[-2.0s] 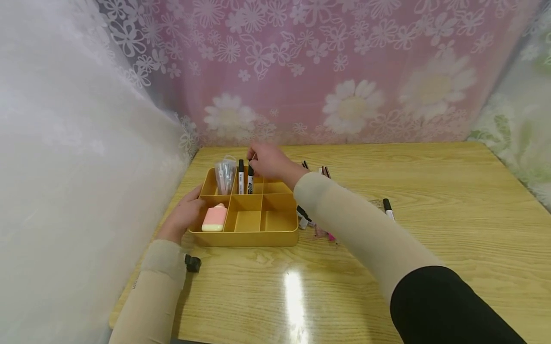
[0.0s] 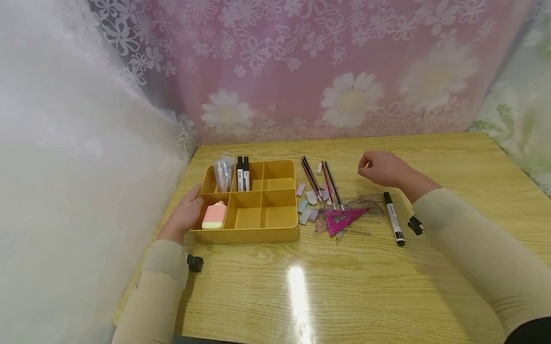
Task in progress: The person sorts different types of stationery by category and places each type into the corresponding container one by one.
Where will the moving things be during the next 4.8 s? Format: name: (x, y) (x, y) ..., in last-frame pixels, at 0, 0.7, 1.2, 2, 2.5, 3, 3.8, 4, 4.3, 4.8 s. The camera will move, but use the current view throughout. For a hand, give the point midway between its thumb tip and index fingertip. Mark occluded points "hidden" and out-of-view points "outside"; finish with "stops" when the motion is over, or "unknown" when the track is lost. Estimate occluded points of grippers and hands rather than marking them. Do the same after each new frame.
white marker with black cap: (393, 219) (395, 222) (394, 222) (384, 214) (351, 194) (315, 176) (262, 161) (260, 167) (258, 171) (258, 173)
right hand: (363, 172) (387, 191) (387, 196) (376, 186) (350, 166) (319, 149) (272, 138) (267, 144) (262, 153) (273, 150)

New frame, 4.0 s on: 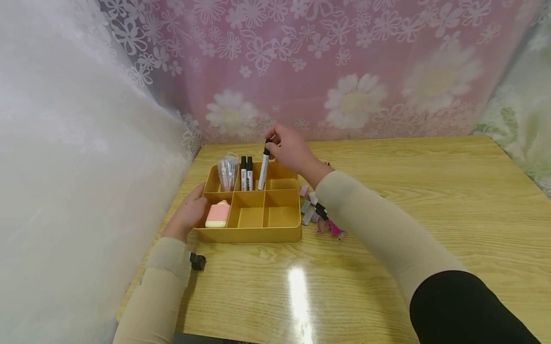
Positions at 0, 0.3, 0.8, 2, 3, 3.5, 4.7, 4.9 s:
right hand: (271, 143) (267, 153) (278, 150) (339, 166) (338, 178) (339, 178) (342, 178) (341, 172)

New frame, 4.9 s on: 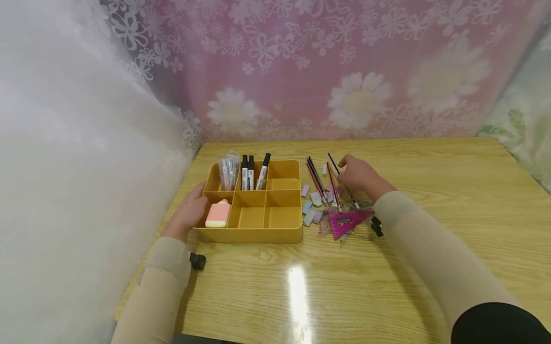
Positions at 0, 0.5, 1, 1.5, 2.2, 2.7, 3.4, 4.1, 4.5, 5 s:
black striped pencil: (341, 177) (312, 163) (277, 189) (275, 203) (270, 195) stops
red striped pencil: (334, 187) (334, 187) (334, 187) (334, 187) (334, 187) (335, 187) (336, 188) (332, 181) (314, 174) (283, 186)
right hand: (344, 172) (316, 159) (279, 178) (271, 187) (271, 179) (296, 162) (338, 175) (333, 169) (316, 161) (286, 172)

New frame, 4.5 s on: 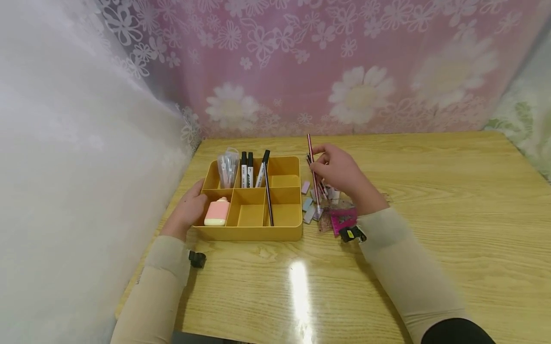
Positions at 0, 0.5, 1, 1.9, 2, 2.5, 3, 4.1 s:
red striped pencil: (313, 173) (282, 186) (277, 190) (272, 187) stops
black striped pencil: (312, 179) (312, 179) (312, 179) (312, 179) (312, 179) (312, 179) (321, 174) (309, 158)
right hand: (316, 158) (285, 170) (282, 176) (317, 166) (323, 168) (321, 181) (326, 179) (311, 160)

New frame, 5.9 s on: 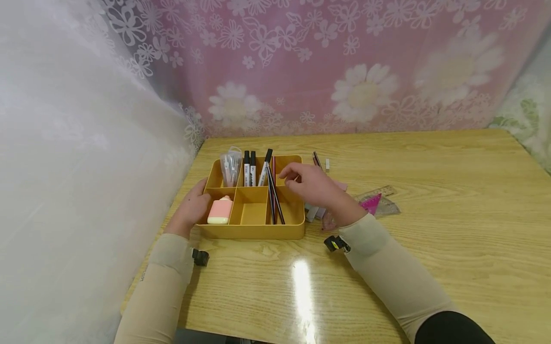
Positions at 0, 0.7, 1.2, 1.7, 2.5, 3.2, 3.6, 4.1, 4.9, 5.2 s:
red striped pencil: (316, 161) (316, 161) (316, 161) (319, 169) (323, 171) (312, 167) (300, 165) (291, 178) (281, 189) (281, 189)
right hand: (288, 181) (318, 168) (320, 175) (321, 182) (325, 170) (312, 166) (303, 162) (295, 173) (293, 176) (299, 171)

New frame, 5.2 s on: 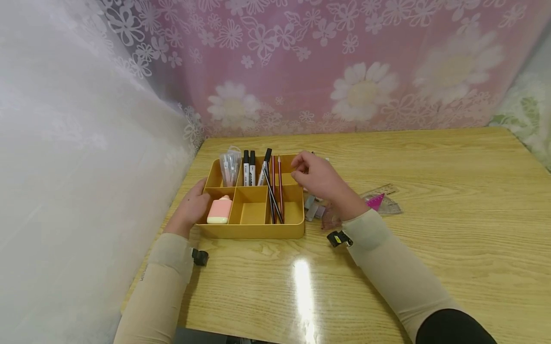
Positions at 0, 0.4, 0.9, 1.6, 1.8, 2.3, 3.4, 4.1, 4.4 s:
black striped pencil: (315, 161) (315, 161) (319, 174) (316, 160) (318, 168) (314, 161) (290, 176) (287, 191) (287, 191)
right hand: (298, 170) (318, 160) (325, 169) (324, 172) (324, 170) (318, 158) (298, 171) (305, 170) (318, 166)

